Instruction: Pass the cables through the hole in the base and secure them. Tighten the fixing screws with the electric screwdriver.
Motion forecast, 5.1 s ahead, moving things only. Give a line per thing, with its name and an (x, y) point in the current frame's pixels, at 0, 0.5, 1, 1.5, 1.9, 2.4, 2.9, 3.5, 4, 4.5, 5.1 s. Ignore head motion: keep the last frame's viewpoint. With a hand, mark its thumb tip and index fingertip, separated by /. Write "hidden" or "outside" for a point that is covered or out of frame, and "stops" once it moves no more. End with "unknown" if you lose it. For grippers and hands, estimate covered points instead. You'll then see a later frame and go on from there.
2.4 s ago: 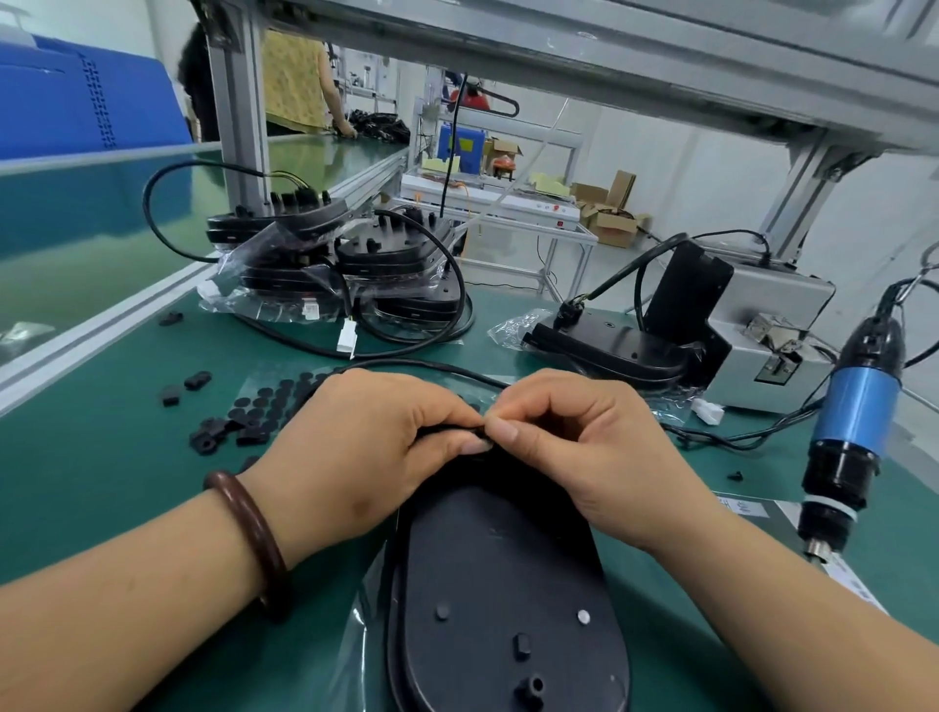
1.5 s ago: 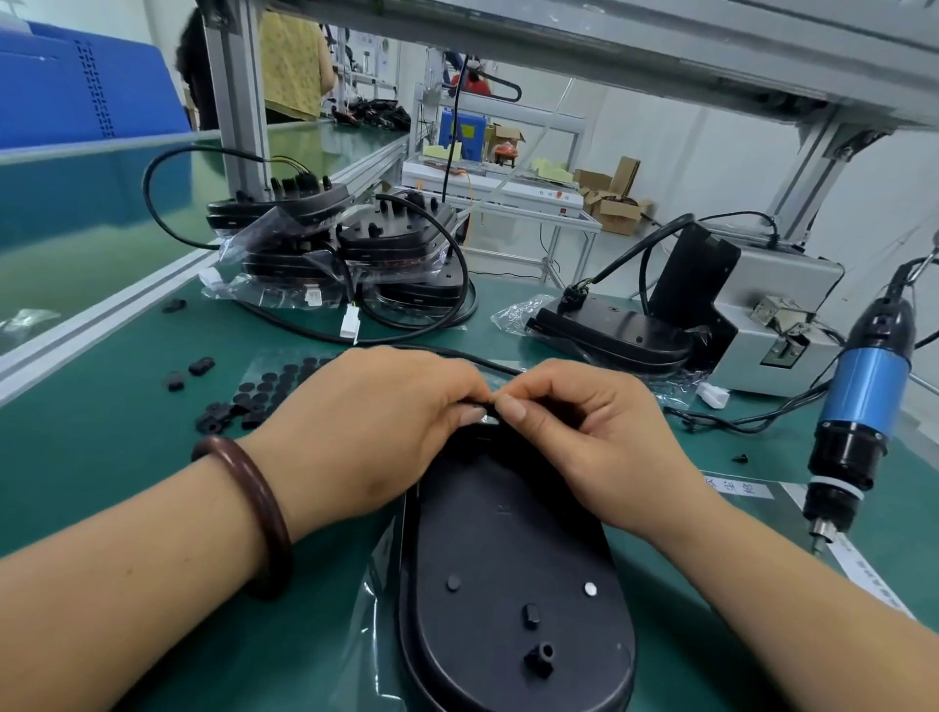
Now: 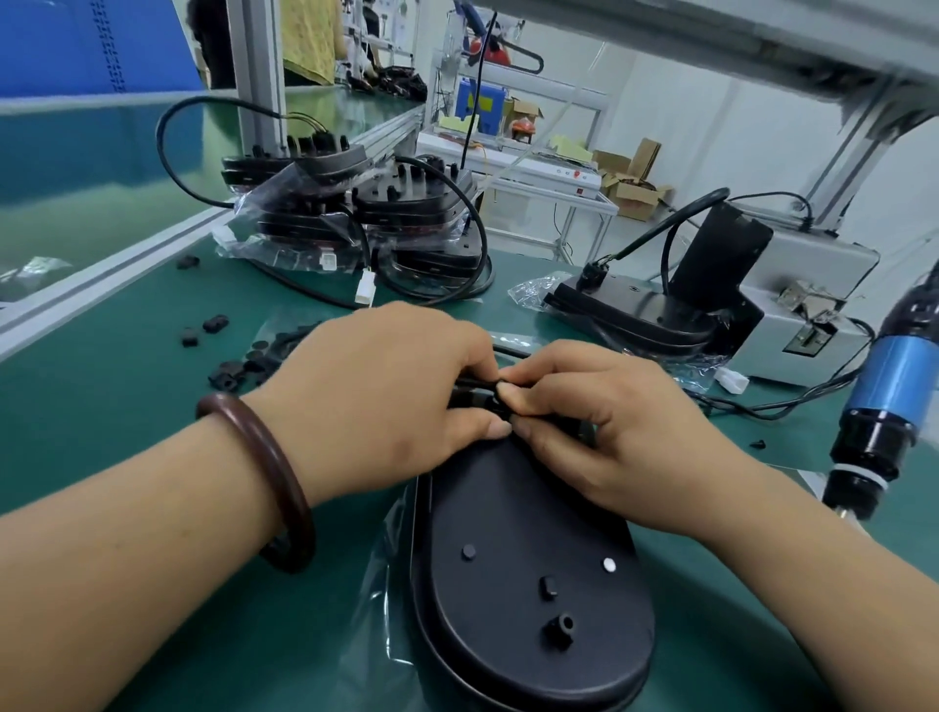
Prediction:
blue and black electric screwdriver: (889, 393) (889, 393) (889, 393) (889, 393) (889, 393) (891, 398) (889, 393) (846, 105) (672, 126) (632, 119) (601, 115)
left hand: (516, 421)/(503, 370) (530, 408)/(508, 375) (523, 418)/(539, 370) (512, 417)/(516, 389) (507, 419)/(516, 401) (532, 429)/(525, 396) (531, 428)/(524, 389) (522, 415)/(515, 385) (523, 411)/(513, 385) (530, 417)/(508, 398) (523, 419)/(515, 385)
right hand: (514, 412)/(504, 414) (525, 410)/(506, 410) (526, 406)/(506, 409) (525, 405)/(511, 413) (534, 414)/(502, 383) (883, 271)/(910, 278) (842, 352)/(859, 375) (780, 21)/(791, 47) (624, 72)/(645, 65) (572, 68)/(586, 54) (538, 72)/(544, 56)

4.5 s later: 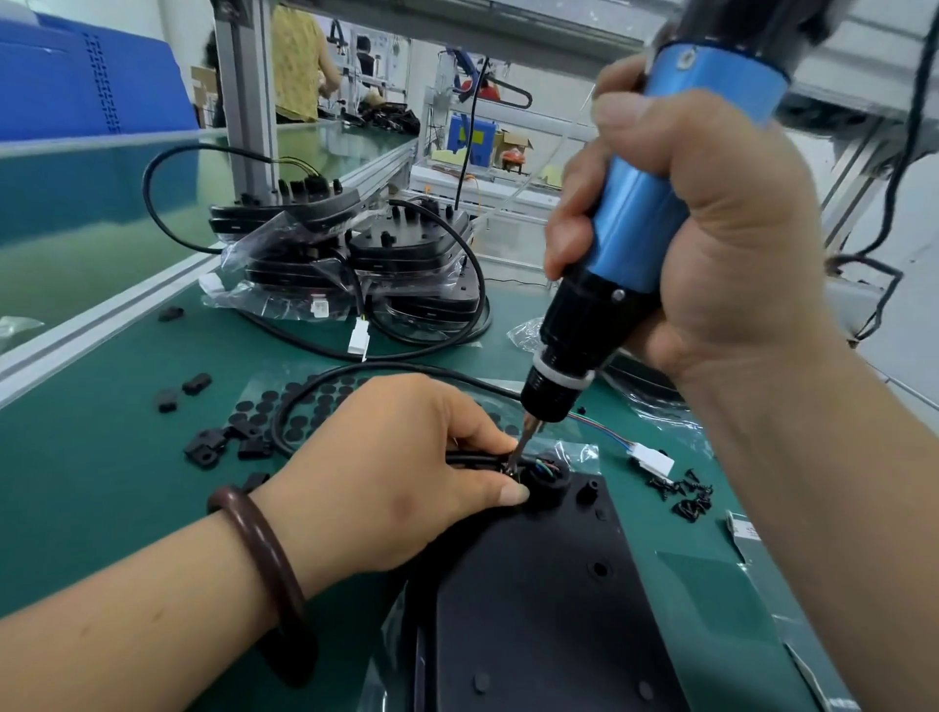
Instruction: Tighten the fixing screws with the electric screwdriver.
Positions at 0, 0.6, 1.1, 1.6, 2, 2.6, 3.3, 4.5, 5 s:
blue and black electric screwdriver: (660, 198) (638, 194) (657, 206) (679, 208) (681, 215) (704, 220) (747, 146) (904, 403) (896, 426)
left hand: (542, 499)/(518, 480) (533, 500)/(523, 456) (538, 498)/(534, 445) (541, 496)/(522, 459) (537, 492)/(514, 457) (522, 500)/(520, 469) (528, 496)/(558, 447) (519, 495)/(546, 454) (518, 462)/(535, 410)
right hand: (584, 134)/(597, 119) (546, 139)/(551, 121) (559, 158)/(518, 112) (559, 155)/(516, 115) (551, 173)/(505, 123) (560, 179)/(525, 131) (581, 151)/(553, 107) (837, 344)/(799, 364) (869, 292)/(879, 338)

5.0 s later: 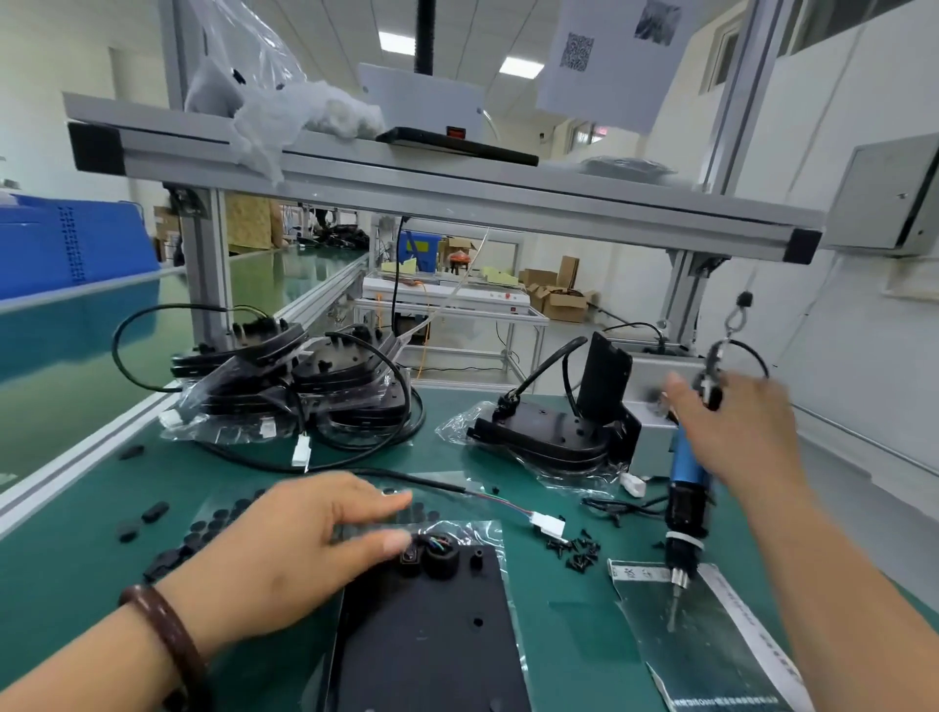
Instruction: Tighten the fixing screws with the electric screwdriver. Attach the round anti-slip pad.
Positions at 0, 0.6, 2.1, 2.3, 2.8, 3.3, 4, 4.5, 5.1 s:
clear sheet of round black pads: (257, 514) (395, 486) (395, 493) (396, 496) (393, 492) (399, 511) (408, 507) stops
left hand: (407, 537)/(424, 495) (406, 527)/(381, 449) (405, 467)/(403, 472) (401, 467)/(394, 477) (400, 475)/(401, 471) (406, 519)/(393, 455) (411, 518)/(413, 486) (413, 518)/(415, 485) (414, 529)/(423, 458)
right hand: (664, 374)/(690, 404) (395, 512)/(402, 470) (403, 461)/(412, 462) (401, 464)/(398, 451) (402, 463)/(405, 464) (421, 474)/(415, 468) (412, 522)/(421, 472) (407, 525)/(426, 490) (411, 533)/(430, 478)

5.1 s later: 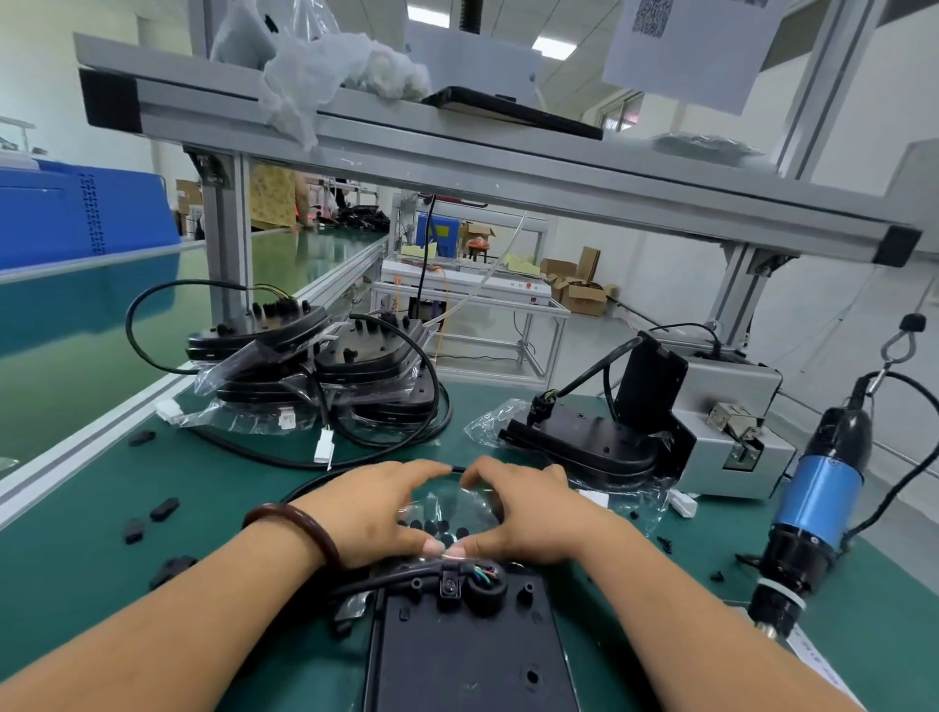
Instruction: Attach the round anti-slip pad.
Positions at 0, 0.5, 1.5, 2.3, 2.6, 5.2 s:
clear sheet of round black pads: (445, 518) (412, 517) (385, 515) (407, 517) (415, 569) (415, 569)
small round black anti-slip pad: hidden hidden (439, 451) (455, 444) (478, 419) hidden
left hand: (446, 544)/(456, 463) (449, 477)/(451, 431) (433, 436)/(441, 424) (447, 454)/(458, 436) (436, 417)/(464, 399) unknown
right hand: (443, 549)/(461, 485) (467, 436)/(466, 419) (450, 449)/(448, 444) (456, 439)/(459, 449) (473, 413)/(471, 420) (555, 588)/(552, 617)

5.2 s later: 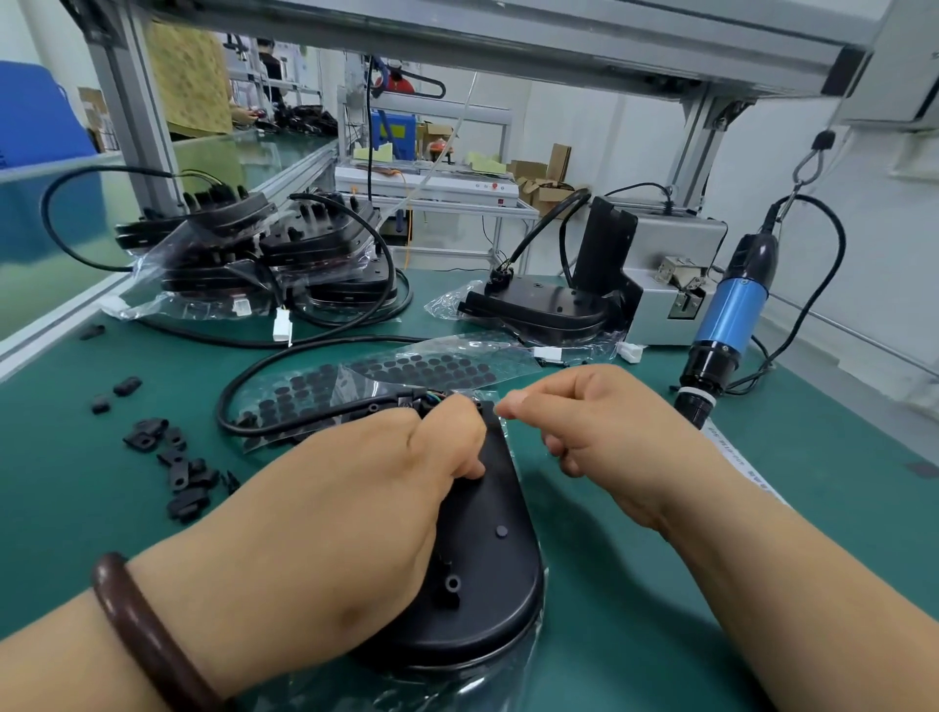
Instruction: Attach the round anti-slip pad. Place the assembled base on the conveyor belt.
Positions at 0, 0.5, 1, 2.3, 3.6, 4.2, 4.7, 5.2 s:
black oval base with cable: (448, 529) (448, 529) (448, 529) (448, 529) (391, 391) outside hidden hidden
right hand: (500, 400)/(500, 426) (501, 398)/(504, 427) (501, 404)/(496, 421) (467, 224)/(522, 88) (466, 376)/(457, 328) outside outside outside

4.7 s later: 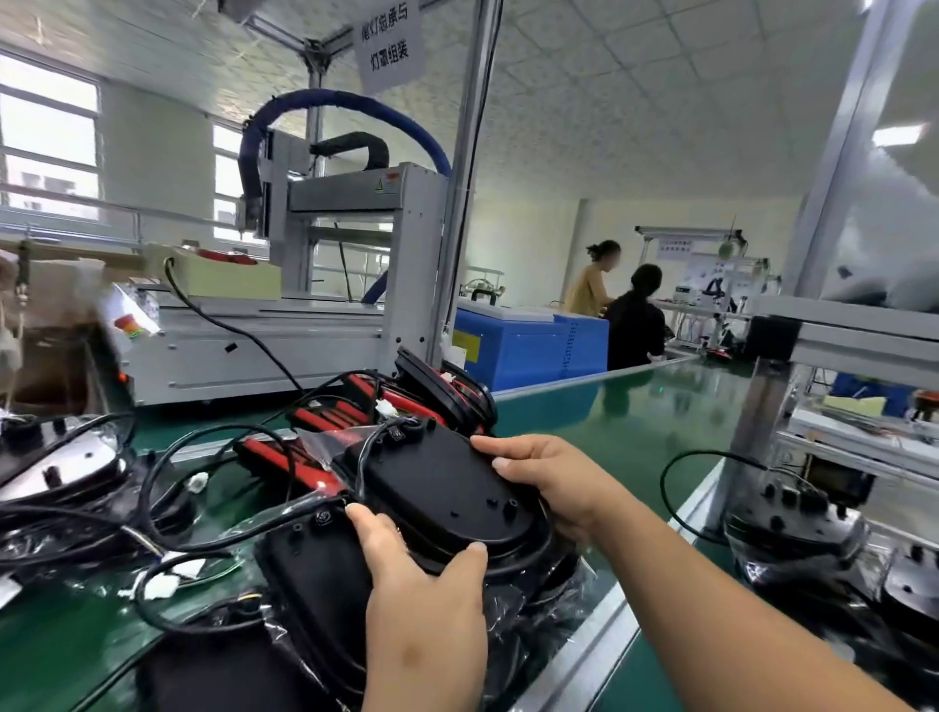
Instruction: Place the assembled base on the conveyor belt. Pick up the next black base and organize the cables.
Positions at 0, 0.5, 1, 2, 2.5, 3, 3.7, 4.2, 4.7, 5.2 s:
black oval base with cable: (443, 492) (485, 499) hidden hidden hidden hidden hidden hidden hidden hidden
black oval base with cable: (917, 584) (917, 584) (917, 584) outside outside (906, 520) outside outside outside outside
left hand: (466, 536)/(344, 494) (551, 522)/(399, 421) outside/(921, 520) outside outside/(909, 482) outside/(847, 489) outside outside unknown
right hand: (491, 471)/(467, 448) (586, 433)/(571, 435) outside outside outside outside outside outside outside outside

